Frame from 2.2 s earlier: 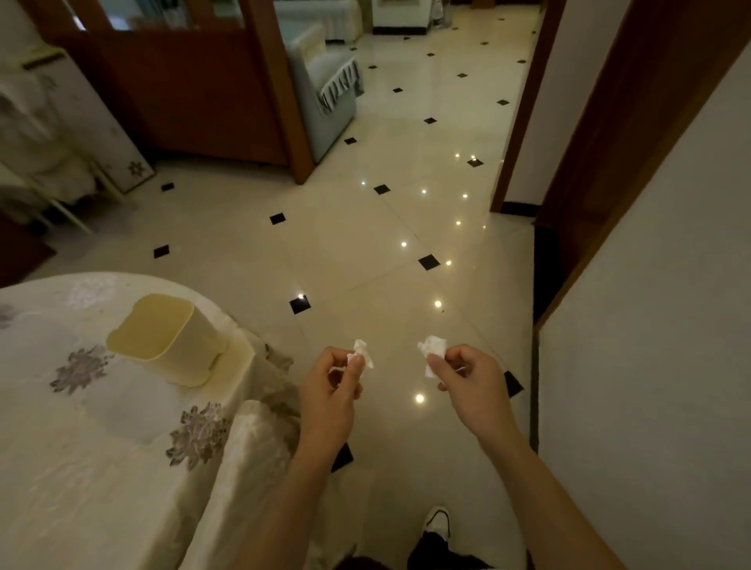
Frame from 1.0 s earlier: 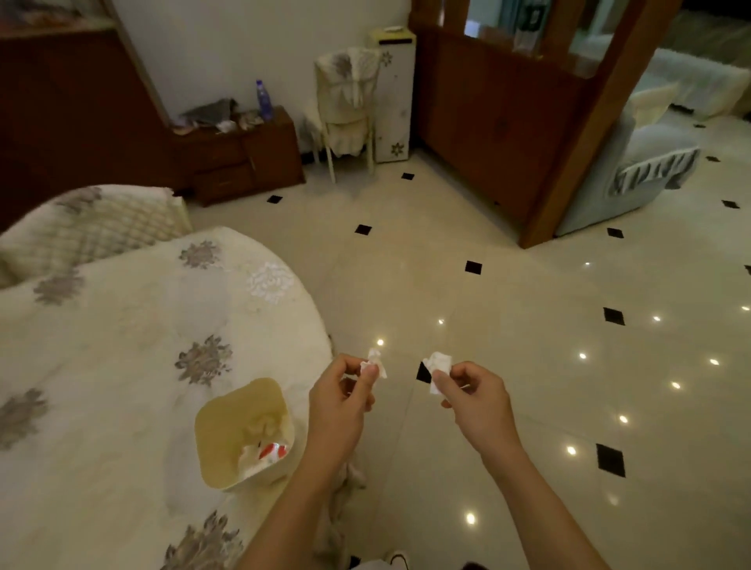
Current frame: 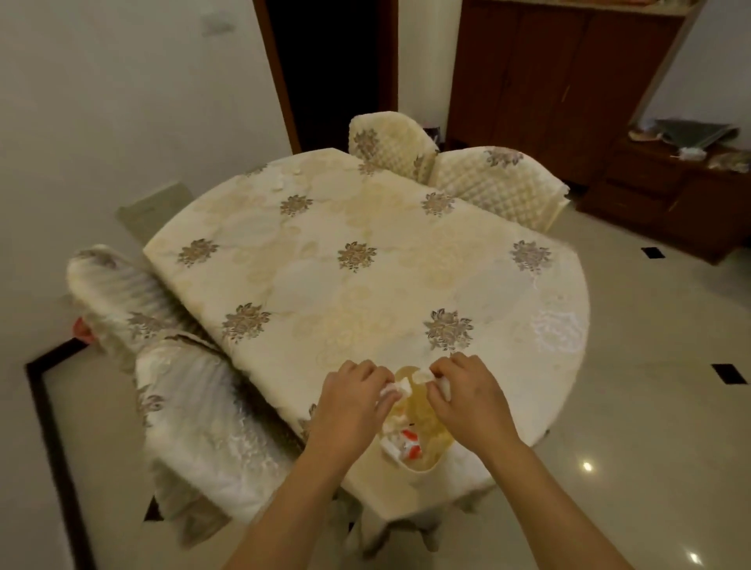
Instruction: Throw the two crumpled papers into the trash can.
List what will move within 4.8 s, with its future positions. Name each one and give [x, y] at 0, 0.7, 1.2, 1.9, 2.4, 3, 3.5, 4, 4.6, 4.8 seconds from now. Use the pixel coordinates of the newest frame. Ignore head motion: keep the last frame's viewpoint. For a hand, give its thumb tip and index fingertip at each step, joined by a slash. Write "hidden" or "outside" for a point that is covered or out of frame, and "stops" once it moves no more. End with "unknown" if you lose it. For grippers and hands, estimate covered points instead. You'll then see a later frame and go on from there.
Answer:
left hand: [399, 393]/[393, 386] [419, 392]/[405, 360] [535, 411]/[527, 372] [743, 366]/[716, 336] outside/[746, 277] [711, 185]/[688, 175] [672, 139]/[652, 133] [643, 101]/[623, 99] [554, 91]/[537, 92] [522, 83]/[506, 85]
right hand: [431, 384]/[434, 380] [451, 389]/[457, 361] [586, 445]/[607, 418] outside outside [743, 199]/[747, 187] [695, 152]/[695, 143] [658, 111]/[653, 107] [563, 101]/[554, 97] [532, 93]/[524, 89]

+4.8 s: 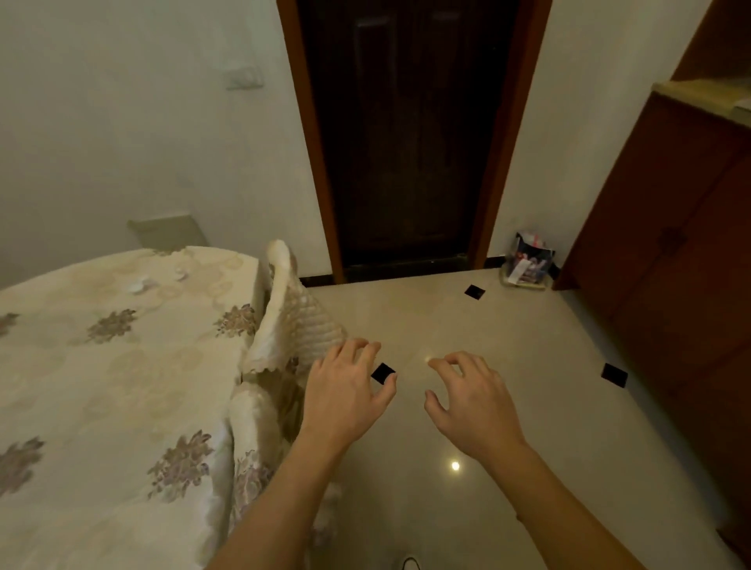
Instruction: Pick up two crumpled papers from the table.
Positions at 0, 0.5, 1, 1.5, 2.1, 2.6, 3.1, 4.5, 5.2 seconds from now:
left hand: [392, 375]/[374, 351] [389, 275]/[374, 261] [392, 200]/[374, 196] [343, 191]/[326, 192] [259, 176]/[244, 181] [214, 180]/[199, 185] [180, 180]/[166, 187] [165, 256]/[166, 269] [169, 272]/[171, 277]
right hand: [431, 400]/[436, 374] [418, 293]/[420, 277] [417, 203]/[415, 194] [365, 187]/[359, 181] [279, 169]/[276, 168] [231, 170]/[226, 170] [193, 165]/[184, 166] [131, 257]/[114, 272] [144, 281]/[142, 286]

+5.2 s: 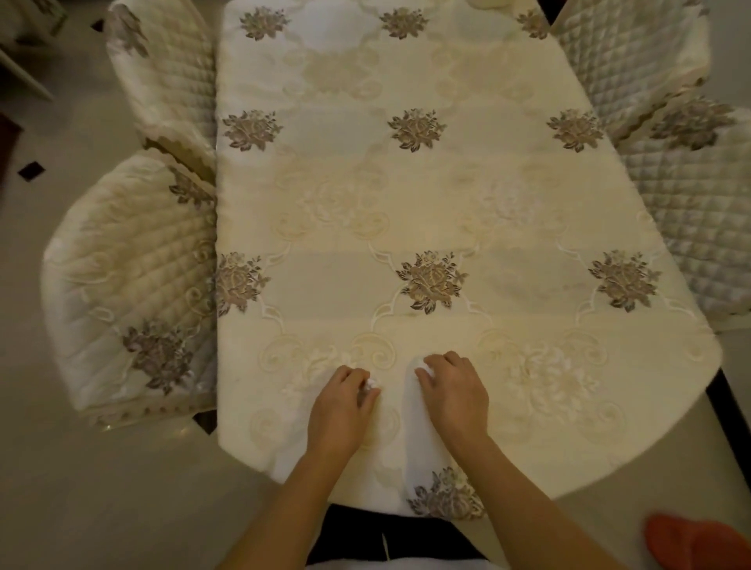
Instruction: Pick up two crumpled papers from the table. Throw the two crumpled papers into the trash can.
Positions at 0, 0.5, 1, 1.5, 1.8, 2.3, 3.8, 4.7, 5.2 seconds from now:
crumpled white paper: [368, 385] [379, 355] [266, 422] outside outside outside outside outside outside
crumpled white paper: [422, 367] [446, 347] [358, 369] [158, 538] outside outside outside outside outside
left hand: [375, 390]/[370, 380] [379, 359]/[383, 363] [270, 428]/[269, 433] outside outside outside outside outside outside
right hand: [423, 373]/[427, 368] [439, 345]/[440, 348] [351, 366]/[353, 371] [144, 540]/[155, 536] outside outside outside outside outside

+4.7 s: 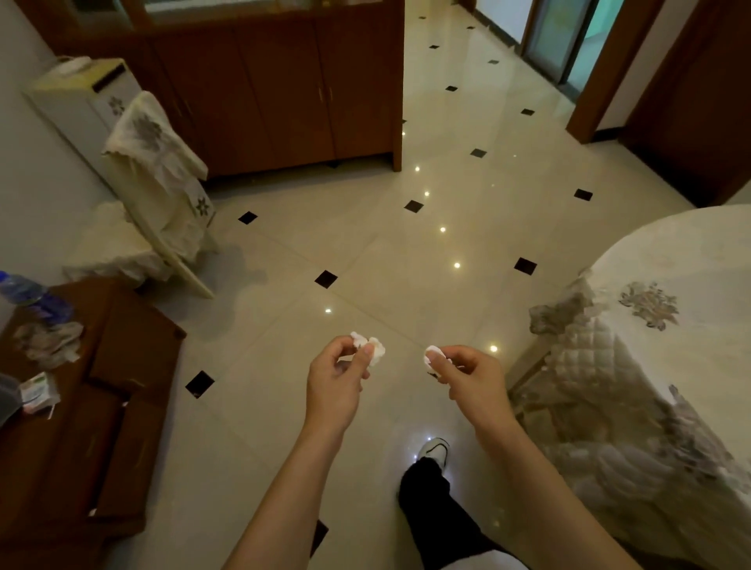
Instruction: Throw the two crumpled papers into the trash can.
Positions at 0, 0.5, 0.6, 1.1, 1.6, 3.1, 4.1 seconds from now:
crumpled white paper: [368, 348] [442, 209] [451, 196] [483, 136] [517, 86] outside outside
crumpled white paper: [434, 357] [492, 213] [498, 203] [527, 144] [557, 93] outside outside
left hand: [369, 346]/[367, 354] [440, 209]/[439, 214] [452, 196]/[450, 201] [483, 134]/[482, 138] [517, 85]/[516, 87] outside outside
right hand: [429, 352]/[429, 358] [490, 209]/[488, 217] [496, 199]/[493, 207] [526, 141]/[523, 147] [558, 89]/[552, 96] outside outside

